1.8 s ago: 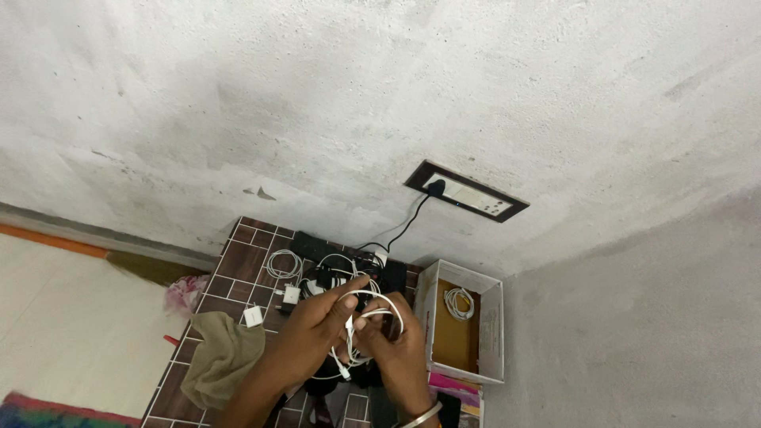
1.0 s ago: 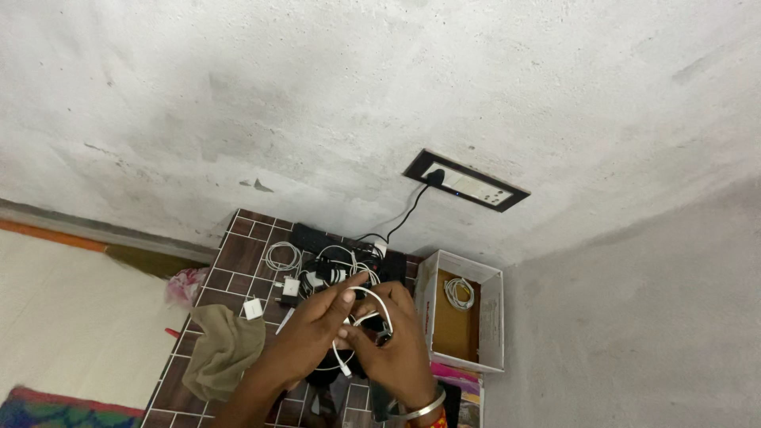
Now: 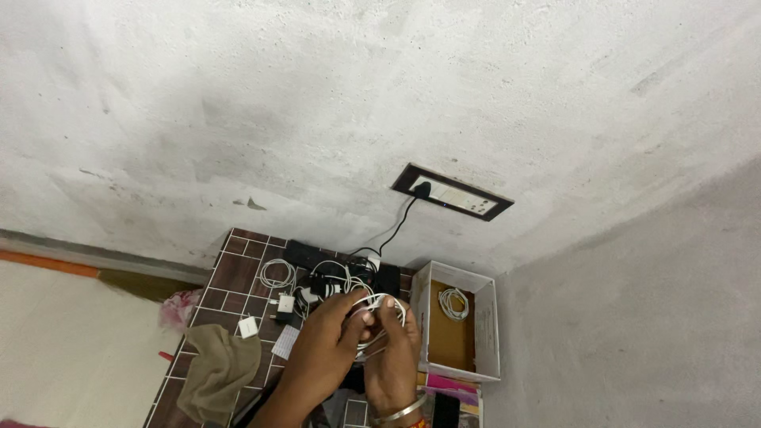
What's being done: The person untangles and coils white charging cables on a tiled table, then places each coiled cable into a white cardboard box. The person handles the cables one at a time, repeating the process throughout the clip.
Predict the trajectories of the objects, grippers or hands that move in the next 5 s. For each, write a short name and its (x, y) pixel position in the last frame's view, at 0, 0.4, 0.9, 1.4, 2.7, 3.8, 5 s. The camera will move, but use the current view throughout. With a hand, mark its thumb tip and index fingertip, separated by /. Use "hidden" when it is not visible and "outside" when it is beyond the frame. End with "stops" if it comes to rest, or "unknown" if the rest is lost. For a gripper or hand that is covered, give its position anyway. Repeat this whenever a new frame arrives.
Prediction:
white charging cable: (379, 323) (361, 318) (353, 312) (344, 291) (342, 324) stops
left hand: (362, 317)/(366, 294) (345, 297)/(359, 294) (329, 291)/(338, 291) (307, 282)/(320, 277) (315, 288)/(331, 290) (322, 289)/(340, 293) (316, 292)/(333, 297)
right hand: (390, 298)/(381, 299) (393, 300)/(390, 298) (372, 308)/(379, 284) (365, 326)/(378, 306) (375, 322)/(363, 324) (356, 334)/(359, 321) (353, 332)/(366, 316)

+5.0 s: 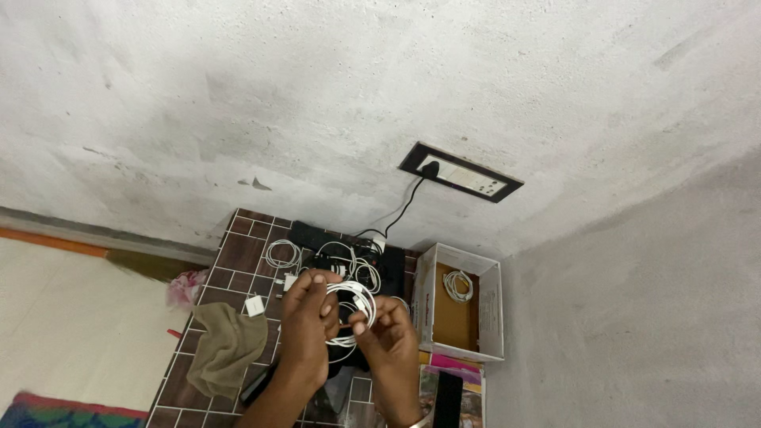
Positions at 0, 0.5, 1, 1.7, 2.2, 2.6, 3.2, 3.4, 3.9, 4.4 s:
white charging cable: (348, 313) (358, 315) (369, 321) (361, 321) (423, 321) (468, 316) (454, 298) (448, 297) (444, 292) (451, 291)
left hand: (320, 278)/(338, 283) (335, 295)/(347, 290) (345, 290)/(357, 292) (348, 306)/(354, 301) (402, 325)/(400, 308) (442, 341)/(436, 307) (439, 314)/(433, 288) (437, 310)/(432, 288) (434, 316)/(433, 290) (432, 326)/(431, 296)
right hand: (358, 319)/(372, 303) (377, 311)/(381, 286) (385, 305)/(395, 284) (376, 328)/(390, 309) (423, 342)/(422, 334) (461, 337)/(463, 329) (441, 325)/(437, 318) (429, 329)/(433, 325) (428, 319)/(432, 316) (432, 335)/(434, 328)

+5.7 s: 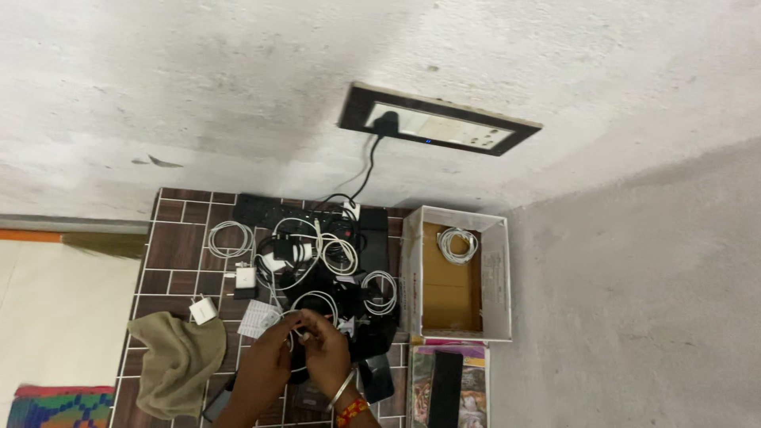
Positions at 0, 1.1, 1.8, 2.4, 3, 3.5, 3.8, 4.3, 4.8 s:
white charging cable: (294, 334) (285, 334) (322, 356) (381, 351) (381, 345) (381, 371) (375, 345) (351, 314) (334, 365)
left hand: (284, 344)/(296, 314) (270, 360)/(273, 314) (300, 347)/(313, 335) (301, 377)/(300, 372) (250, 335)/(271, 338) (324, 361)/(343, 350) (282, 344)/(295, 322) (196, 311)/(199, 298) (327, 364)/(348, 331)
right hand: (305, 335)/(301, 310) (302, 331)/(296, 324) (375, 369)/(355, 361) (497, 349)/(493, 331) (468, 335)/(463, 325) outside/(339, 372) (413, 357)/(394, 372) (422, 339)/(410, 337) (342, 377)/(356, 335)

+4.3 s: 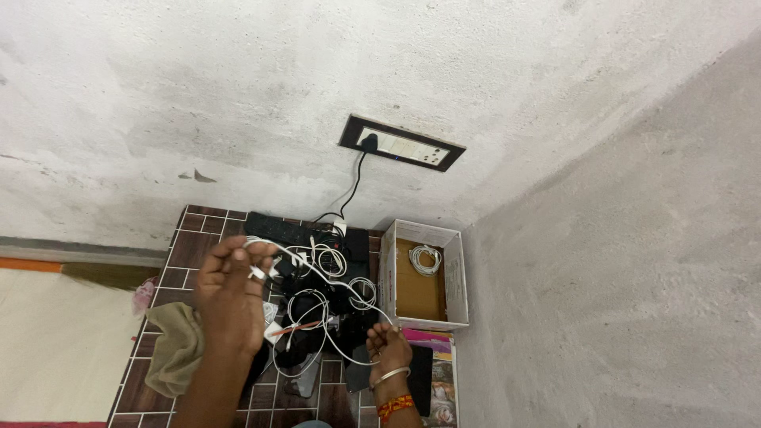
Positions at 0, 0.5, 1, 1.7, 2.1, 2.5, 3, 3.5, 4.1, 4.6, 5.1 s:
white charging cable: (337, 285) (327, 296) (321, 287) (330, 309) (345, 307) (339, 305) (337, 312) (339, 317) (332, 305) (339, 315) (326, 295)
left hand: (245, 247)/(245, 241) (325, 282)/(337, 266) (317, 277)/(313, 243) (309, 300)/(335, 271) (328, 297)/(343, 273) (316, 292)/(329, 273) (321, 303)/(336, 288) (338, 294)/(344, 284) (319, 281)/(320, 275) (334, 295)/(337, 297) (305, 268)/(311, 271)
right hand: (392, 326)/(382, 326) (331, 314)/(341, 286) (331, 306)/(326, 305) (330, 313)/(342, 304) (344, 296)/(337, 297) (351, 297)/(338, 299) (355, 292)/(338, 293) (354, 294)/(342, 291) (350, 303)/(341, 295) stops

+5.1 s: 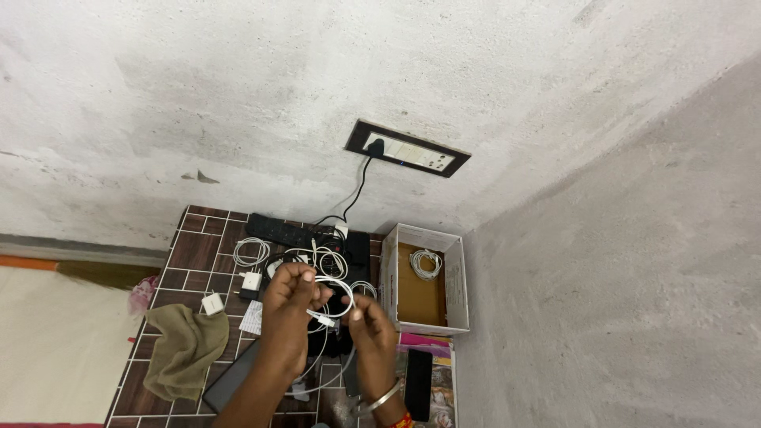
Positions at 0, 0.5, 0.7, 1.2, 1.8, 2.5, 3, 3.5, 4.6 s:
white charging cable: (331, 300) (329, 297) (334, 299) (349, 308) (341, 321) (344, 339) (343, 320) (345, 312) (340, 329)
left hand: (310, 273)/(316, 276) (304, 274)/(309, 273) (312, 284)/(314, 280) (347, 305)/(351, 302) (333, 286)/(336, 304) (352, 313)/(348, 312) (332, 281)/(338, 283) (334, 284)/(339, 277) (348, 302)/(359, 306)
right hand: (352, 309)/(347, 299) (318, 327)/(332, 309) (325, 319)/(340, 297) (350, 318)/(347, 306) (349, 316)/(357, 287) (352, 311)/(347, 310) (376, 338)/(370, 284) (381, 305)/(395, 277) (354, 308)/(352, 296)

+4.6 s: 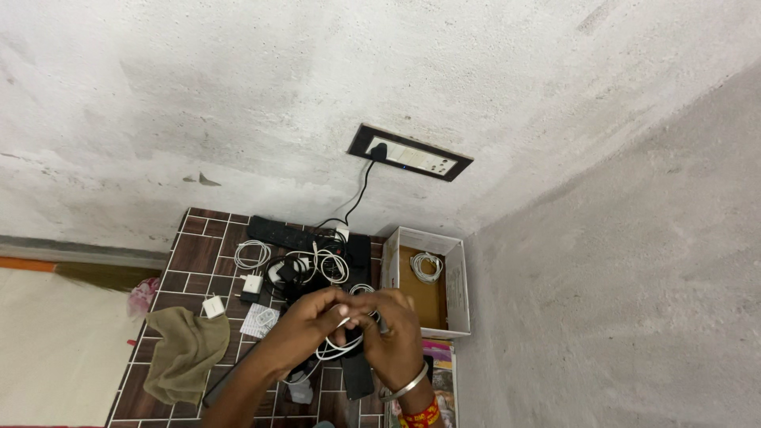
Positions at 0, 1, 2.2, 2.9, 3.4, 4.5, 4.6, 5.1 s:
white charging cable: (341, 333) (338, 316) (344, 321) (343, 313) (325, 303) (342, 339) (341, 336) (338, 319)
left hand: (349, 306)/(360, 310) (326, 299)/(339, 291) (334, 296)/(344, 294) (326, 288)/(340, 290) (300, 284)/(311, 280) (348, 316)/(347, 308) (339, 307)/(343, 302) (316, 292)/(325, 296)
right hand: (355, 312)/(353, 300) (345, 318)/(347, 300) (363, 313)/(359, 301) (346, 319)/(362, 285) (325, 329)/(344, 305) (353, 327)/(347, 321) (345, 324)/(343, 314) (346, 317)/(346, 307)

